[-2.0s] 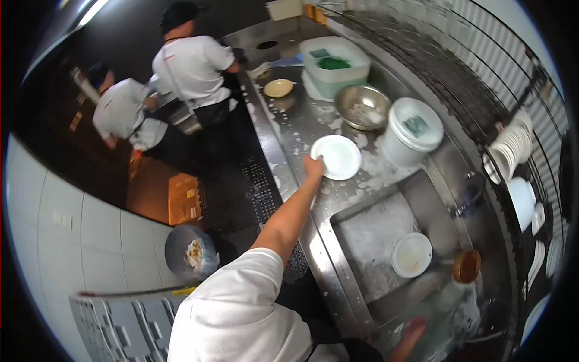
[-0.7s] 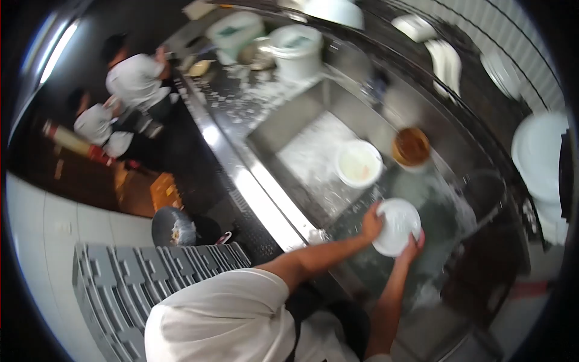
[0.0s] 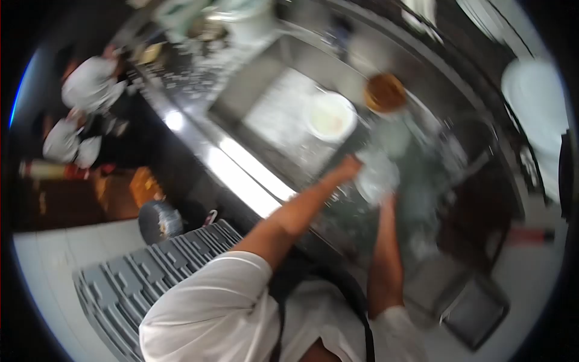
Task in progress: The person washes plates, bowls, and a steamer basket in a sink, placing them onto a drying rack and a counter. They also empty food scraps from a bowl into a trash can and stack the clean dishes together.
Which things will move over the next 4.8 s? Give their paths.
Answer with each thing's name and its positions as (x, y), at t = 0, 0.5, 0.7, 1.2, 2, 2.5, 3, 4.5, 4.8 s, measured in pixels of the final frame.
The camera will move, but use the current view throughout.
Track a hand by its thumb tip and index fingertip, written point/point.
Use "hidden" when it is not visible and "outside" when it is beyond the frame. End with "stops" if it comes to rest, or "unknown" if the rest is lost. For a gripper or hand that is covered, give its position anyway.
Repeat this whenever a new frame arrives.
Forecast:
small stack of white plates: (376, 177) (370, 179) (373, 179) (368, 152) (372, 179) (376, 165) (330, 111) (544, 101) (544, 101)
left hand: (362, 167)/(360, 167) (360, 166)/(352, 167) (356, 167)/(351, 165) (348, 137)/(347, 130) (357, 169)/(359, 154) (352, 143)/(351, 143) (291, 88)/(320, 99) (171, 222)/(172, 223) (170, 189)/(173, 189)
right hand: (382, 183)/(388, 180) (382, 183)/(390, 177) (385, 186)/(388, 183) (384, 156)/(384, 155) (382, 185)/(378, 181) (386, 165)/(388, 165) (305, 105)/(305, 80) (487, 293)/(487, 282) (334, 204)/(332, 201)

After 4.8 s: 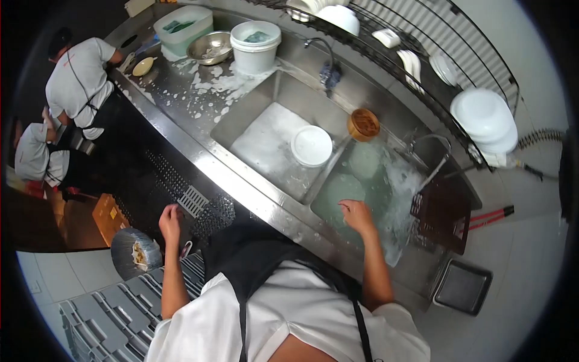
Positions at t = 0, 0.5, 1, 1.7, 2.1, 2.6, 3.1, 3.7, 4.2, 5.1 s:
left hand: (175, 207)/(178, 207) (245, 121)/(246, 115) (216, 91)/(214, 83) stops
right hand: (347, 204)/(343, 203) (282, 135)/(281, 132) (278, 154)/(281, 153) (283, 152)/(282, 154) (283, 153)/(282, 154) (282, 153)/(282, 155) (282, 155)/(283, 156) (280, 154)/(281, 154) (260, 99)/(260, 97) (279, 150)/(280, 149)

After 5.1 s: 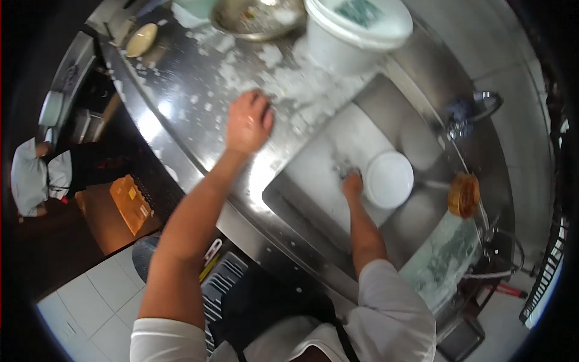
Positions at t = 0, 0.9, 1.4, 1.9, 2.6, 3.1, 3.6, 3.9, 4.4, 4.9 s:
small yellow bowl: (141, 40) (141, 40) (141, 40) (141, 40) (141, 41) (274, 114) (430, 269) (423, 267) (453, 245) outside
left hand: (269, 112)/(268, 100) (273, 112)/(270, 101) (269, 112)/(267, 101) (268, 111)/(265, 99) (142, 50)/(149, 49) (253, 123)/(251, 110) (427, 261)/(429, 255) (419, 260)/(419, 254) (430, 232)/(429, 225) (424, 237)/(424, 231)
right hand: (348, 177)/(350, 175) (351, 182)/(350, 184) (349, 181)/(350, 183) (351, 155)/(349, 153) (317, 180)/(315, 171) (413, 279)/(414, 279) (432, 274)/(432, 268) (427, 273)/(421, 267) (457, 279)/(473, 274) outside

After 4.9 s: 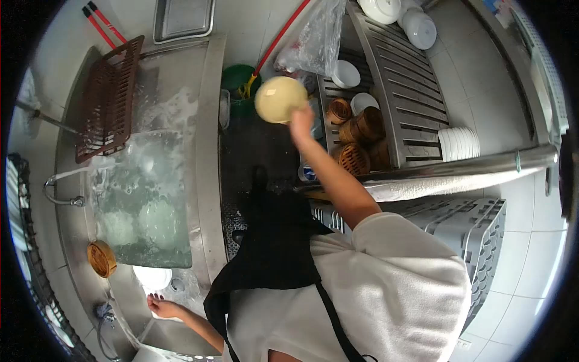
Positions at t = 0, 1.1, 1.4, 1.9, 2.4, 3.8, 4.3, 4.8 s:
small yellow bowl: (280, 100) (388, 91) (390, 87) (385, 86) hidden hidden hidden hidden
chrome gooseneck faucet: hidden hidden hidden hidden hidden (116, 354) (103, 339) (104, 339)
left hand: (150, 297)/(148, 294) (225, 92)/(213, 79) (224, 94)/(211, 81) (224, 94)/(214, 79) (224, 100)/(211, 87) (204, 356)/(199, 356) (176, 315)/(175, 314) (163, 287)/(159, 290)
right hand: (292, 110)/(291, 99) (379, 102)/(385, 99) (387, 96)/(395, 94) (379, 94)/(388, 93) (306, 101)/(306, 100) outside/(127, 361) (140, 353)/(130, 352) outside

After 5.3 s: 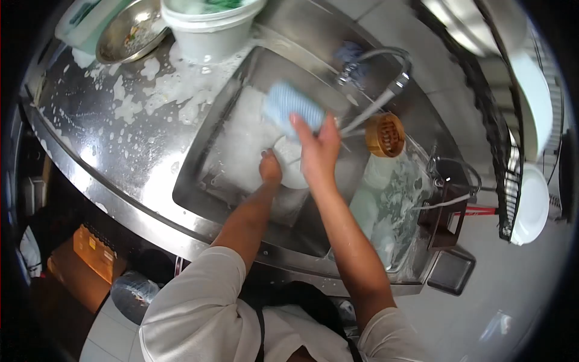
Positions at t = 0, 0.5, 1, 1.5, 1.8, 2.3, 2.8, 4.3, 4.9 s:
blue and green sponge: (293, 110) (339, 209) (326, 201) (281, 156) (242, 157) (241, 158) (256, 179) (323, 190) (280, 125)
round white plate: (291, 163) (291, 163) (308, 154) (244, 152) (225, 126) (210, 117) (132, 133) (121, 125) (121, 125)
round white plate: hidden hidden hidden (304, 166) (304, 166) (304, 166) (304, 166) (309, 167) (243, 155)
left hand: (274, 159)/(270, 152) (275, 159)/(267, 155) (293, 156)/(290, 146) (211, 138)/(222, 144) (195, 121)/(201, 124) (181, 124)/(192, 125) (107, 149)/(110, 156) (287, 166)/(281, 155) (203, 127)/(212, 128)
right hand: (295, 116)/(308, 103) (339, 210)/(346, 202) (329, 200)/(337, 187) (271, 166)/(277, 151) (235, 157)/(240, 141) (250, 135)/(231, 119) (272, 164)/(252, 160) (321, 190)/(328, 182) (267, 135)/(273, 118)

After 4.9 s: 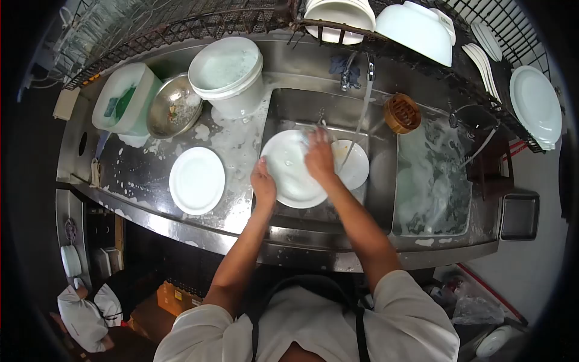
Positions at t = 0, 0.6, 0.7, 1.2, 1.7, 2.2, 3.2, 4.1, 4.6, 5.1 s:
blue and green sponge: (313, 138) (300, 166) (298, 171) (285, 197) (367, 190) (374, 189) (332, 149) (263, 92) (216, 59) (222, 60)
round white plate: (295, 168) (295, 166) (271, 162) (222, 175) (191, 174) (191, 174) (191, 174) (191, 174) (191, 174) hidden
round white plate: (349, 164) (349, 164) (349, 164) (349, 164) (349, 164) (352, 163) (333, 182) (294, 159) (199, 181) (193, 176)
left hand: (260, 158)/(266, 157) (266, 165)/(264, 178) (247, 164)/(248, 174) (195, 194)/(195, 202) (257, 186)/(249, 198) (335, 166)/(324, 169) (297, 169)/(299, 181) (269, 156)/(276, 152) (179, 190)/(178, 190) (186, 184)/(179, 183)
right hand: (307, 149)/(306, 136) (299, 163)/(281, 153) (291, 168)/(273, 161) (293, 182)/(278, 183) (369, 191)/(366, 184) (374, 190)/(374, 181) (332, 162)/(327, 148) (318, 148)/(300, 143) (216, 68)/(214, 56) (224, 74)/(229, 66)

